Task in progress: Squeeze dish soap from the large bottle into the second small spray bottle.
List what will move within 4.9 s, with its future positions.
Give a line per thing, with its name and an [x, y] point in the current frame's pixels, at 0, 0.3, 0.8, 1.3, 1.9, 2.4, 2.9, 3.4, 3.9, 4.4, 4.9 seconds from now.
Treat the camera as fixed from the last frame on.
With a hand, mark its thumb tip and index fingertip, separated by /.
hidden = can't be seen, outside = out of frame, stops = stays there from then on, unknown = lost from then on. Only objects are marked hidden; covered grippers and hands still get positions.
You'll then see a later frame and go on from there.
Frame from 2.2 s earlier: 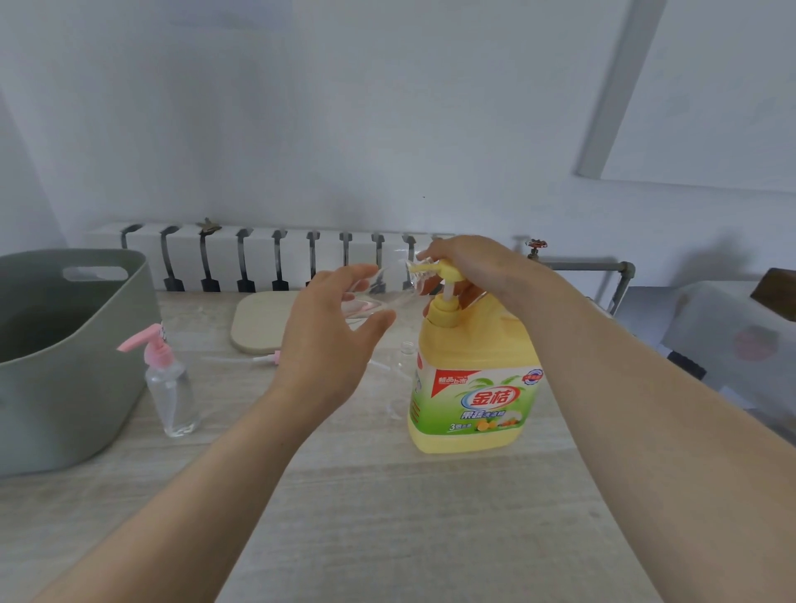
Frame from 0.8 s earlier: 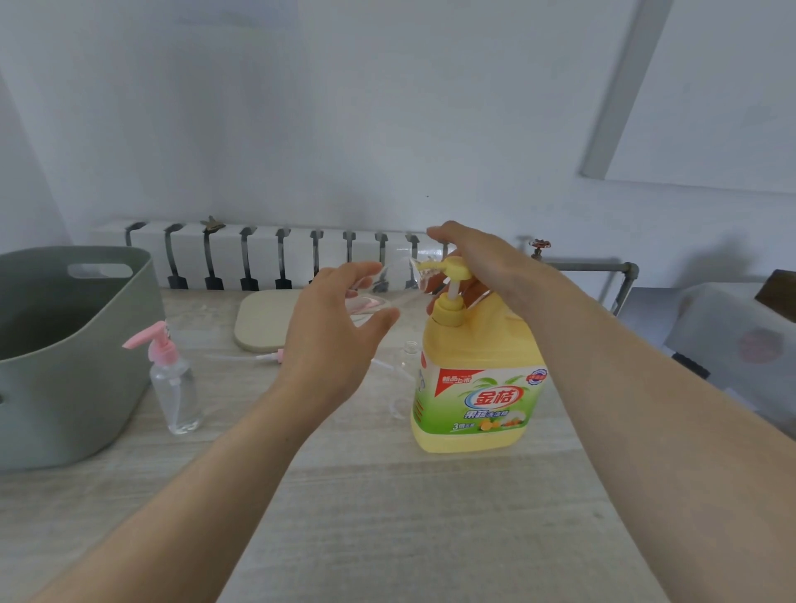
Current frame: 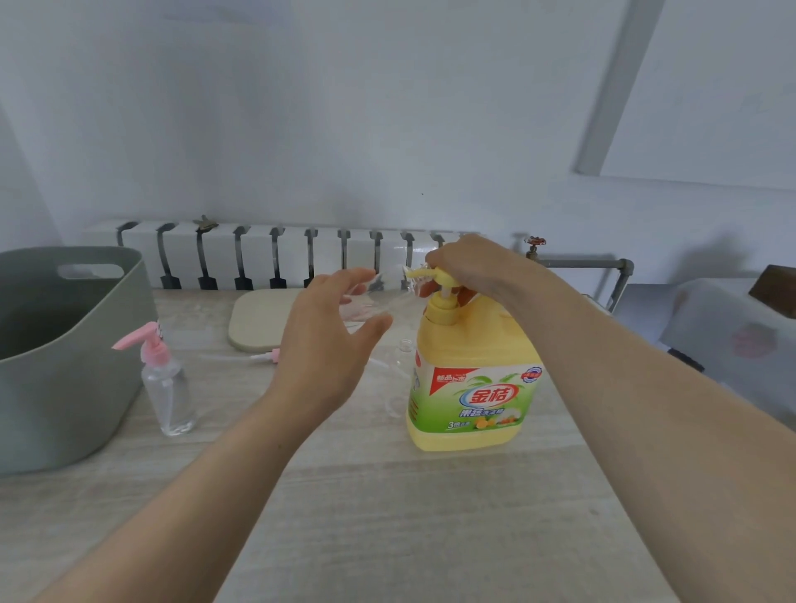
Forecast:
right hand: [435, 269]/[438, 298] [423, 238]/[422, 264] [425, 245]/[424, 268] [440, 271]/[438, 290] [427, 240]/[415, 288] [429, 250]/[428, 285] [432, 261]/[434, 299] [426, 239]/[426, 265] [424, 247]/[417, 288] [433, 259]/[441, 284] [425, 236]/[416, 271]

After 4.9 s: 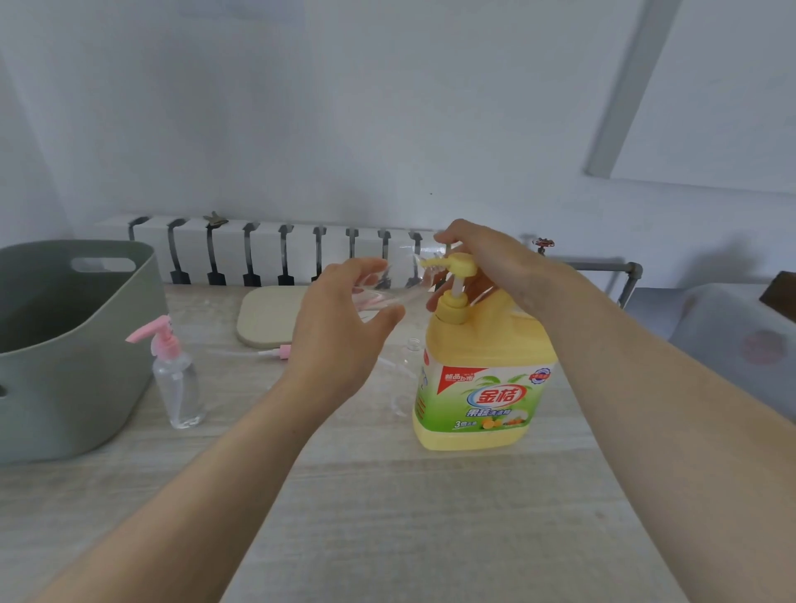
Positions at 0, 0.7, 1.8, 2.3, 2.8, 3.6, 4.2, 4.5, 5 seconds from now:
right hand: [436, 236]/[426, 270] [446, 255]/[458, 289] [435, 235]/[435, 256] [446, 269]/[452, 291] [439, 226]/[425, 260] [437, 257]/[448, 280] [434, 236]/[427, 275] [438, 229]/[424, 275] [444, 255]/[459, 280]

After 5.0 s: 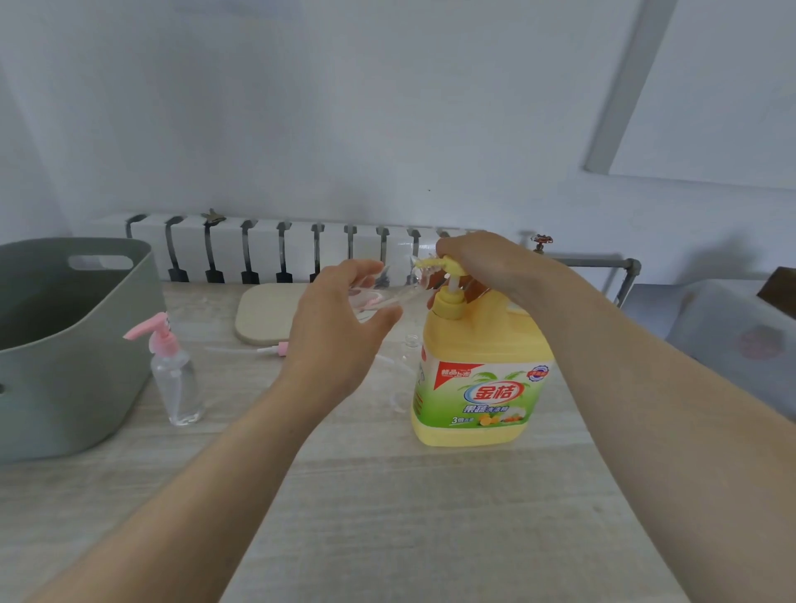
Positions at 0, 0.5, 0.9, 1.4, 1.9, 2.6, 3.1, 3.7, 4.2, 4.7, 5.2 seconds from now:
right hand: [442, 251]/[457, 276] [438, 249]/[449, 275] [451, 212]/[431, 244] [435, 197]/[431, 221] [429, 242]/[433, 265] [426, 245]/[429, 267] [430, 225]/[430, 251] [433, 254]/[440, 275] [430, 255]/[435, 279] [426, 223]/[426, 253] [430, 242]/[433, 262]

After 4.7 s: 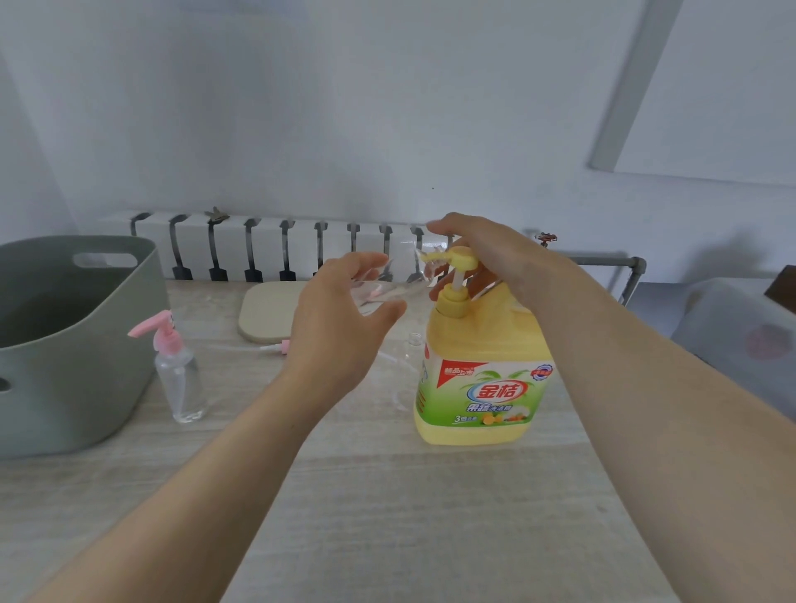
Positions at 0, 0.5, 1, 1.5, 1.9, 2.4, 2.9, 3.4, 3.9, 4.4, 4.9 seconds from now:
right hand: [429, 221]/[430, 251] [433, 240]/[436, 260] [438, 257]/[441, 287] [434, 212]/[433, 235] [426, 234]/[429, 254] [442, 255]/[449, 281] [433, 230]/[430, 264] [430, 215]/[426, 249] [437, 241]/[438, 262] [441, 257]/[448, 277] [436, 218]/[427, 256]

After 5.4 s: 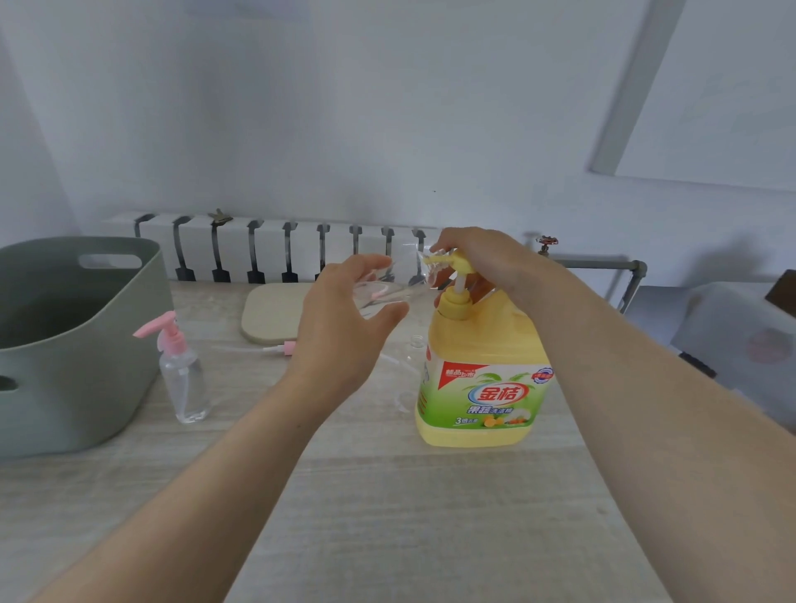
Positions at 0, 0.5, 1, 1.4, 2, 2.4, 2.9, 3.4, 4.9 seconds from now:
small clear plastic bottle without cap: [388, 277] [389, 279] [388, 286] [389, 277] [386, 278] [379, 280] [374, 289] [373, 283] [377, 280]
left hand: [404, 299]/[391, 253] [403, 301]/[379, 258] [402, 305]/[380, 265] [403, 298]/[380, 258] [405, 297]/[383, 257] [394, 302]/[371, 265] [395, 310]/[372, 273] [397, 305]/[373, 266] [395, 312]/[375, 274]
right hand: [432, 242]/[433, 260] [440, 245]/[441, 266] [448, 267]/[448, 285] [441, 221]/[431, 251] [438, 243]/[433, 263] [440, 251]/[436, 275] [435, 253]/[430, 276] [434, 228]/[427, 268] [431, 241]/[426, 269]

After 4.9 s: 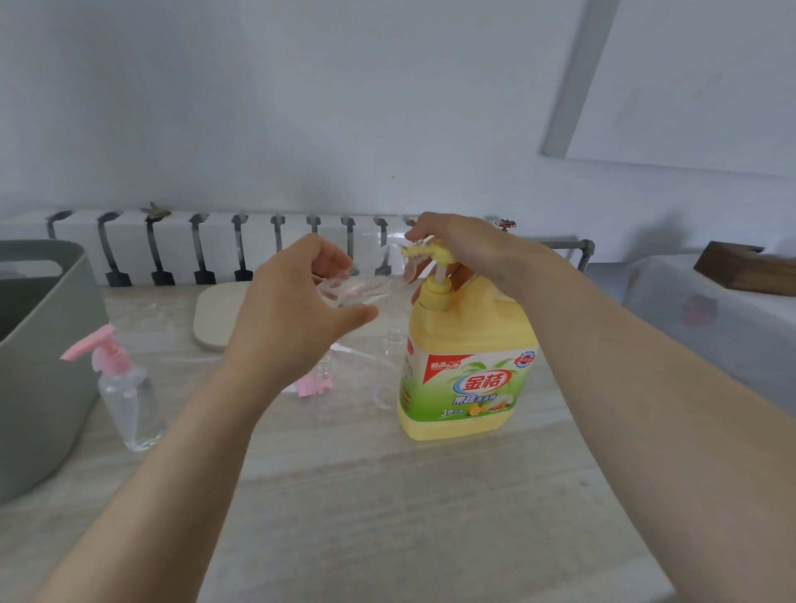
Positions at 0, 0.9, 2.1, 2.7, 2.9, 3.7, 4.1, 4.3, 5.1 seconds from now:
small clear plastic bottle without cap: [354, 274] [351, 275] [367, 261] [367, 262] [368, 264] stops
left hand: [377, 307]/[352, 267] [373, 296]/[354, 253] [384, 278]/[367, 239] [385, 283]/[367, 243] [385, 284]/[368, 244] [386, 290]/[368, 249] stops
right hand: [408, 228]/[403, 258] [422, 229]/[416, 266] [442, 229]/[435, 257] [418, 198]/[428, 266] [410, 204]/[429, 273] [445, 247]/[438, 265] [430, 242]/[424, 272] [419, 220]/[418, 270] [447, 251]/[449, 262]

